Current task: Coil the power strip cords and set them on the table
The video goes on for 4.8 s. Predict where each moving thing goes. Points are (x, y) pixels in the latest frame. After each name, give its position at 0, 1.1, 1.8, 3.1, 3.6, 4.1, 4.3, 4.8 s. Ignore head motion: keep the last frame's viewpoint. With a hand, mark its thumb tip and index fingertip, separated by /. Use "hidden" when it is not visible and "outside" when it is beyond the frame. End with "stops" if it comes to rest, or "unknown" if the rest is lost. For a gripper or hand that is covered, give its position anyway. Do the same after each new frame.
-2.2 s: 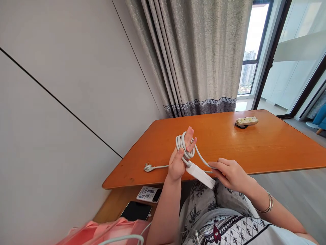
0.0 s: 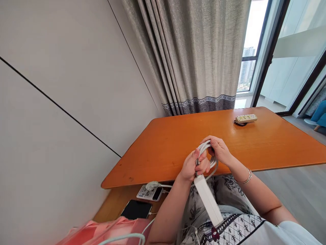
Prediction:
white power strip with grey cord: (206, 194) (197, 171) (206, 183) (201, 170) (205, 168) (209, 178) (198, 196) (201, 184)
left hand: (197, 147)/(199, 162) (177, 142)/(184, 149) (210, 157)/(213, 162) (182, 144)/(190, 147) (200, 151)/(204, 152) (205, 158)/(199, 152) (193, 162)/(195, 155) (202, 146)/(202, 145)
right hand: (209, 139)/(202, 146) (219, 159)/(213, 158) (211, 163)/(201, 162) (209, 167)/(202, 158) (201, 178)/(199, 165) (196, 166)/(197, 144) (207, 139)/(199, 139) (206, 137)/(207, 143)

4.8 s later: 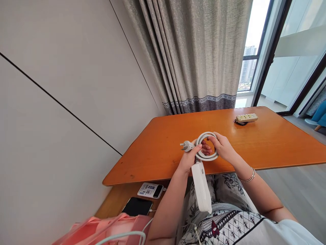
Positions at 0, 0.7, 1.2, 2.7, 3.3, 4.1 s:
white power strip with grey cord: (201, 182) (207, 166) (212, 141) (220, 143) (223, 142) (224, 144)
left hand: (203, 145)/(203, 143) (193, 135)/(189, 136) (201, 141)/(200, 142) (207, 139)/(209, 140) (211, 144)/(212, 145) (213, 144)/(213, 143)
right hand: (207, 136)/(208, 142) (208, 162)/(203, 156) (212, 143)/(207, 130) (221, 141)/(221, 139) (225, 141)/(224, 139) (228, 142)/(225, 141)

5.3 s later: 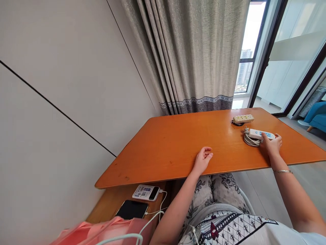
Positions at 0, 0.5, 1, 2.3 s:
left hand: (213, 153)/(211, 150) (215, 154)/(213, 152) (216, 155)/(215, 154) (217, 156)/(216, 156)
right hand: (261, 133)/(275, 134) (264, 135)/(267, 132) (263, 139)/(264, 136) (238, 145)/(236, 141)

